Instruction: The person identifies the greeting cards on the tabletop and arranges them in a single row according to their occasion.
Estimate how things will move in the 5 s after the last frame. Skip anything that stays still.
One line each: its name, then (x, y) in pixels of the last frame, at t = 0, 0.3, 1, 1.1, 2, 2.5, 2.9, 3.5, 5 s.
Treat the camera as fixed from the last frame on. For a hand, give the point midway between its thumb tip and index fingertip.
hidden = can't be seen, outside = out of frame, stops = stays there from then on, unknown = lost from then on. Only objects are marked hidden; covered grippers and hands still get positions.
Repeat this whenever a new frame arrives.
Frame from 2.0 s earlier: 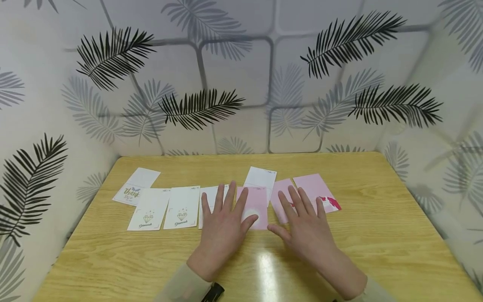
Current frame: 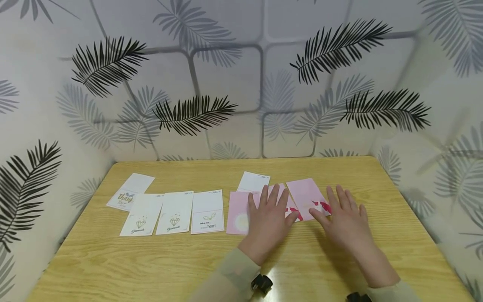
pink unicorn greeting card: (308, 199) (308, 199) (308, 199) (308, 199) (308, 199) (308, 199) (308, 199) (310, 197) (320, 185)
left hand: (289, 197) (292, 196) (298, 200) (298, 201) (298, 206) (297, 206) (297, 207) (297, 207) (308, 190)
right hand: (314, 194) (317, 194) (317, 196) (317, 197) (316, 203) (319, 204) (319, 205) (321, 201) (334, 190)

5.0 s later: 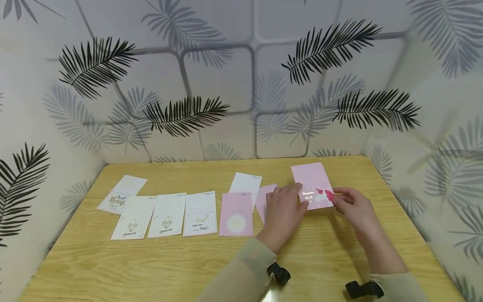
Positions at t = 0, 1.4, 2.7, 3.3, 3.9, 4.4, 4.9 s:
pink unicorn greeting card: (312, 185) (344, 186) (350, 187) stops
left hand: (301, 190) (329, 200) (338, 202) (339, 201) (340, 201) (341, 199) (335, 195)
right hand: (326, 190) (356, 192) (361, 193) stops

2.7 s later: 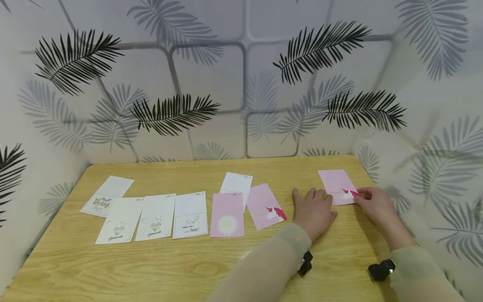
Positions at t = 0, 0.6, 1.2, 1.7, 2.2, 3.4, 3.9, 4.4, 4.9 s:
left hand: (328, 201) (329, 200) (330, 200) (331, 198) (325, 194) (258, 197) (255, 203) (254, 208) (254, 210)
right hand: (350, 191) (349, 191) (349, 193) (350, 192) (348, 190) (289, 191) (281, 194) (279, 198) (277, 200)

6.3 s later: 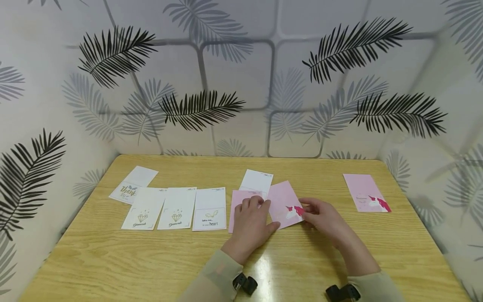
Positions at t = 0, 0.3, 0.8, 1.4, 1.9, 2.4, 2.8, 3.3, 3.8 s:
pink unicorn greeting card: (286, 205) (287, 204) (294, 199) (302, 191) (309, 189) (317, 189) (322, 189) (329, 189) (332, 189)
left hand: (272, 208) (273, 206) (274, 201) (287, 203) (295, 204) (304, 202) (309, 196) (316, 195) (320, 196)
right hand: (297, 203) (299, 202) (307, 199) (315, 195) (321, 194) (329, 195) (333, 195) (340, 196) (341, 198)

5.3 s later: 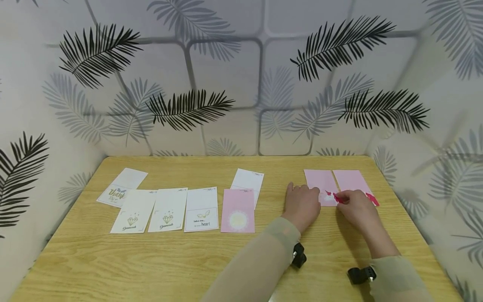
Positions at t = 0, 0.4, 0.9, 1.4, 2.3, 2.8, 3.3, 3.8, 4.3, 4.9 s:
left hand: (312, 196) (312, 196) (312, 197) (312, 192) (265, 185) (235, 192) (228, 199) (228, 204) stops
right hand: (331, 198) (331, 198) (331, 197) (331, 195) (304, 191) (280, 195) (266, 197) (257, 199) (253, 200) (253, 200)

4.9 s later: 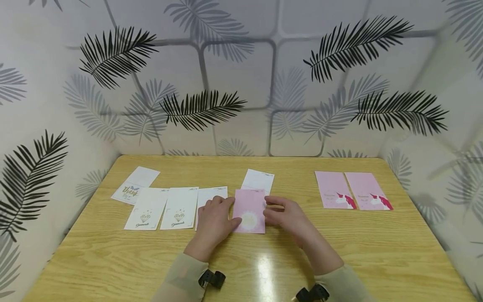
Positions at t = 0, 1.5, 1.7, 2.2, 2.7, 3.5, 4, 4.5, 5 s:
pink greeting card with white circle: (249, 211) (255, 202) (258, 200) (272, 195) (288, 190) (301, 187) stops
left hand: (238, 204) (241, 201) (245, 198) (257, 194) (271, 189) (285, 191) stops
right hand: (263, 201) (268, 197) (272, 195) (286, 190) (299, 186) (312, 185) (311, 187) (308, 190) (306, 191)

